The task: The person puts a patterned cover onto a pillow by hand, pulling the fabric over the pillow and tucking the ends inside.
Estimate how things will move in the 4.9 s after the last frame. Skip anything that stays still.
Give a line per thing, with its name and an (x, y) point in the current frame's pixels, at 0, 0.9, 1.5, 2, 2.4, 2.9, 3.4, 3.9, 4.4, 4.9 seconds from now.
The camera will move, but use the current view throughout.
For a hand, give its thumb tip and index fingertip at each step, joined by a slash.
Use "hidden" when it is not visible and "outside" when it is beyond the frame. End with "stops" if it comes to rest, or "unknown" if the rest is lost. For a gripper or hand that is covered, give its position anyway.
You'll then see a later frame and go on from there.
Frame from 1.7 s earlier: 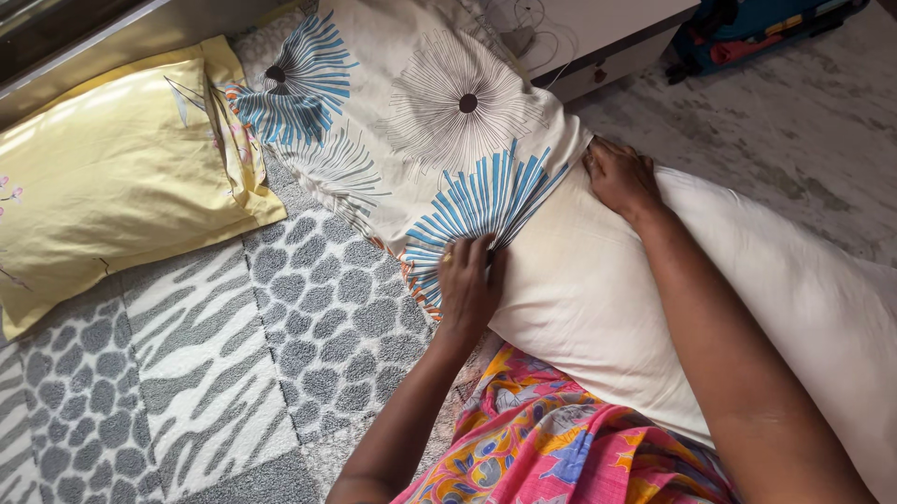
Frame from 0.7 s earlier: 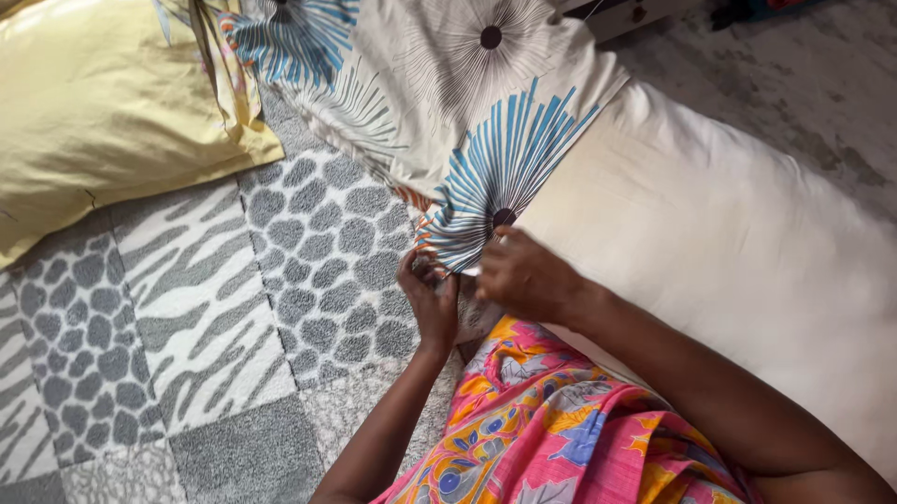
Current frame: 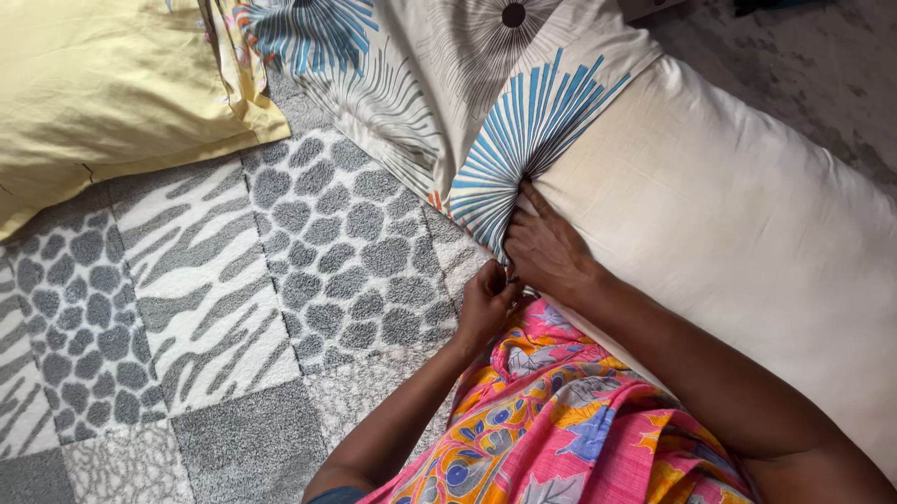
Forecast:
cream pillowcase with blue starburst pattern: (455, 77) (460, 70) (459, 63) (468, 60) (457, 51) (469, 44) (476, 46) (474, 43) (430, 77) (431, 83)
white pillow: (708, 238) (732, 245) (744, 245) (751, 243) (747, 254) (750, 258) (743, 259) (719, 269) (648, 220) (639, 211)
left hand: (518, 283)/(507, 285) (518, 264)/(515, 254) (556, 221)/(553, 212) (592, 141)/(582, 96) (590, 159)/(577, 115) (605, 166)/(588, 114) (626, 161)/(609, 99) (630, 150)/(638, 127) (605, 154)/(590, 155) (599, 61)/(596, 58)
right hand: (512, 256)/(506, 243) (572, 173)/(572, 130) (598, 170)/(582, 163) (614, 152)/(599, 141) (639, 72)/(635, 65) (658, 87)/(642, 76) (653, 97)/(649, 84) (702, 84)/(707, 98) (633, 78)/(623, 70) (623, 83)/(616, 77)

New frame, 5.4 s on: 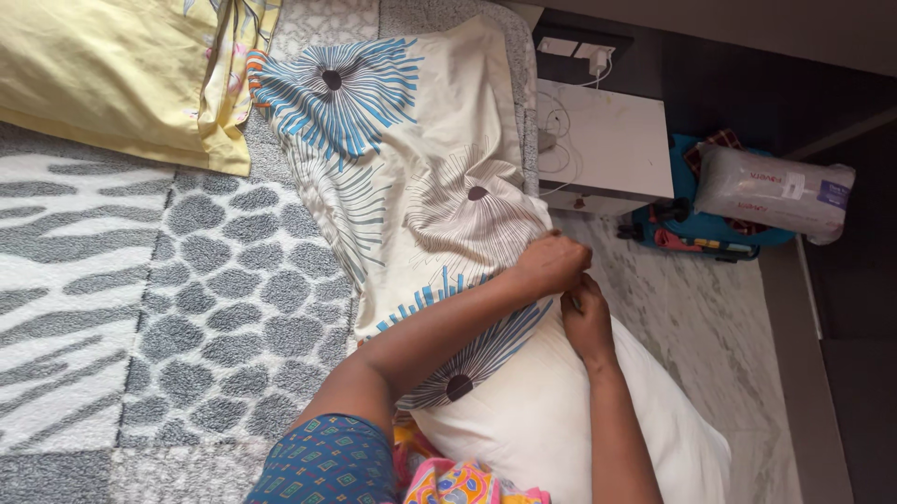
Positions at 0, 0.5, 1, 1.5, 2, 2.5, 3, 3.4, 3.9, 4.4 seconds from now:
cream pillowcase with blue starburst pattern: (415, 203) (417, 199) (411, 205) (417, 205) (415, 214) (399, 206) (409, 217) (417, 214) (419, 213) (424, 220)
white pillow: (561, 413) (574, 422) (566, 424) (563, 442) (574, 448) (569, 433) (569, 423) (570, 423) (580, 419) (582, 421)
left hand: (583, 270)/(578, 269) (556, 239)/(557, 237) (573, 254)/(571, 243) (549, 308)/(545, 303) (437, 414)/(420, 357) (399, 379)/(393, 372) (404, 388)/(397, 382) (373, 365)/(383, 341) (387, 382)/(398, 375) (318, 292)/(353, 286)
right hand: (568, 294)/(564, 279) (571, 289)/(569, 285) (565, 287)/(562, 282) (561, 295)/(571, 285) (566, 296)/(554, 280) (431, 350)/(424, 331) (422, 348)/(446, 356) (439, 328)/(460, 343) (366, 418)/(355, 389) (388, 408)/(390, 404)

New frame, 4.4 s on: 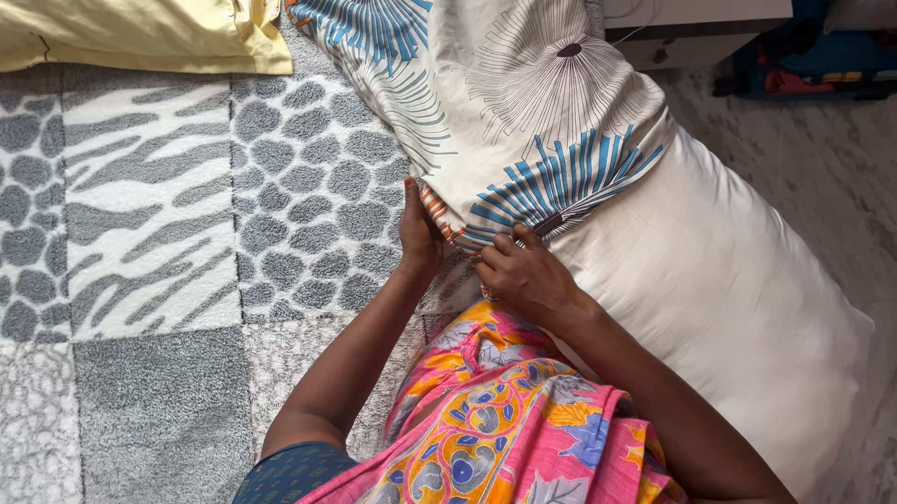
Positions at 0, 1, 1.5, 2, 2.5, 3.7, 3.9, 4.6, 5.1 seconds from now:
cream pillowcase with blue starburst pattern: (502, 87) (499, 101) (494, 96) (500, 85) (518, 75) (513, 81) (518, 77) (506, 86) (518, 99)
white pillow: (694, 273) (690, 282) (695, 272) (693, 276) (693, 286) (683, 300) (681, 300) (681, 309) (693, 304)
left hand: (407, 184)/(438, 176) (519, 305)/(518, 285) (500, 284)/(500, 280) (557, 269)/(533, 248) (559, 293)/(544, 280) (695, 122)/(694, 125) (717, 147)/(716, 144) (680, 174)/(678, 171) (546, 298)/(536, 251)
right hand: (489, 277)/(490, 274) (575, 315)/(573, 273) (539, 283)/(540, 250) (573, 270)/(562, 254) (682, 138)/(681, 149) (676, 176)/(672, 178) (677, 179)/(677, 161) (673, 173)/(675, 162) (672, 170)/(668, 161)

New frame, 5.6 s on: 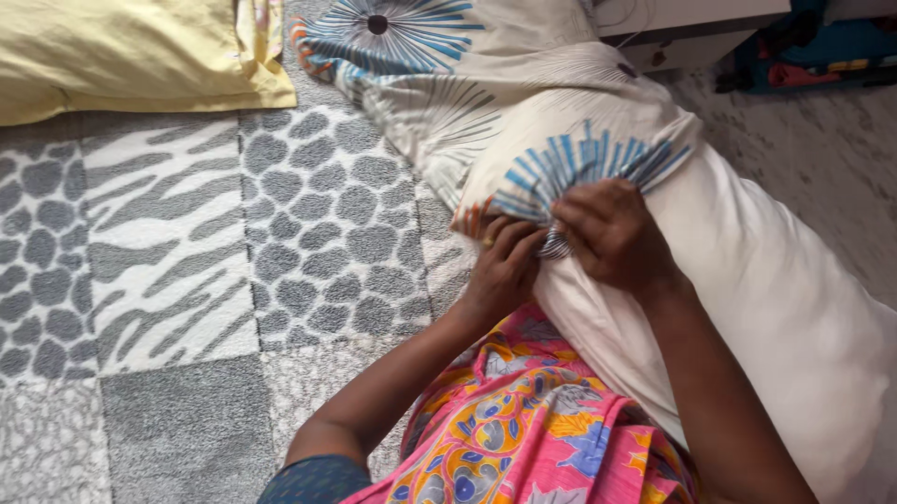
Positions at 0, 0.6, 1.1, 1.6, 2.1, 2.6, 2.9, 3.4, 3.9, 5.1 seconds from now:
cream pillowcase with blue starburst pattern: (512, 95) (524, 111) (533, 112) (523, 114) (501, 103) (506, 103) (511, 104) (522, 105) (654, 34) (559, 190)
white pillow: (708, 287) (701, 280) (711, 279) (711, 277) (694, 282) (686, 284) (678, 292) (687, 295) (778, 258) (747, 317)
left hand: (536, 257)/(543, 231) (452, 228)/(451, 221) (489, 229)/(505, 226) (450, 152)/(466, 149) (455, 221)/(496, 209) (547, 277)/(548, 261) (530, 290)/(521, 266) (547, 288)/(544, 274) (592, 176)/(597, 171) (550, 162)/(509, 131)
right hand: (565, 229)/(563, 204) (553, 244)/(580, 248) (518, 269)/(505, 249) (525, 289)/(515, 272) (670, 143)/(673, 107) (683, 130)/(687, 128) (700, 143)/(708, 153) (712, 134)/(696, 141) (795, 146)/(884, 102) (676, 366)/(671, 327)

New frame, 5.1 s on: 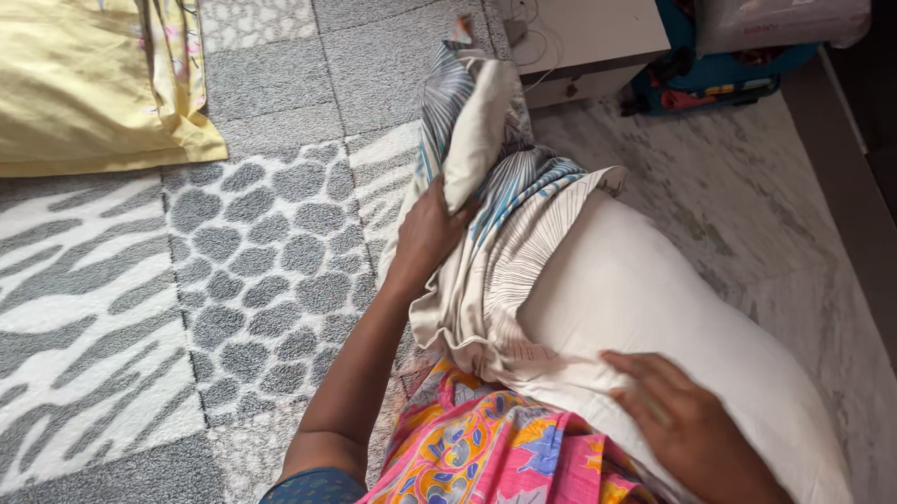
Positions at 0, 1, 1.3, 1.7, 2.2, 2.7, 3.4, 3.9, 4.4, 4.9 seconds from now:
cream pillowcase with blue starburst pattern: (491, 231) (393, 227) (412, 233) (399, 196) (387, 210) (385, 212) (387, 189) stops
white pillow: (666, 343) (623, 350) (631, 359) (636, 357) (630, 370) (627, 333) (633, 307) stops
left hand: (479, 206)/(438, 178) (323, 161)/(319, 151) (390, 96)/(356, 84) outside (559, 228)/(544, 191) (538, 225)/(533, 184) (589, 157)/(562, 124) (587, 175)/(582, 172) (594, 142)/(573, 127) (623, 193)/(597, 158)
right hand: (613, 397)/(604, 358) (574, 222)/(547, 197) (587, 234)/(561, 206) (586, 234)/(562, 208) (605, 212)/(613, 194) (623, 183)/(625, 200) (604, 171)/(611, 180) (604, 170)/(609, 180) (606, 174)/(607, 179) (607, 188)/(602, 181)

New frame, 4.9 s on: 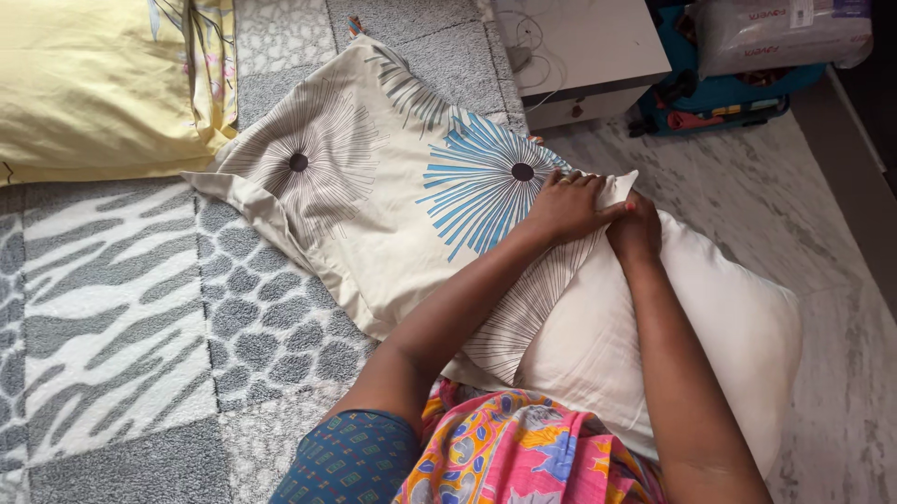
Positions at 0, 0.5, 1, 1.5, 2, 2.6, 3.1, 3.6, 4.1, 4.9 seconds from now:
cream pillowcase with blue starburst pattern: (404, 207) (416, 210) (411, 206) (422, 207) (423, 197) (417, 193) (404, 181) (385, 176) (401, 179) (324, 160)
white pillow: (642, 322) (644, 331) (654, 325) (659, 320) (658, 311) (643, 306) (613, 309) (605, 312) (605, 311) (604, 288)
left hand: (629, 207)/(604, 173) (529, 360)/(507, 292) (507, 322)/(523, 299) (526, 350)/(518, 307) (479, 326)/(478, 316) (357, 248)/(379, 251) (345, 170)/(344, 170) (509, 170)/(486, 136) (454, 111)/(457, 118) (443, 214)/(401, 181)
right hand: (615, 203)/(609, 196) (643, 185)/(646, 181) (576, 238)/(553, 212) (576, 233)/(566, 216) (591, 197)/(608, 180) (650, 198)/(659, 212) (640, 198)/(642, 193) (550, 163)/(553, 148) (600, 157)/(599, 152) (599, 175)/(610, 198)

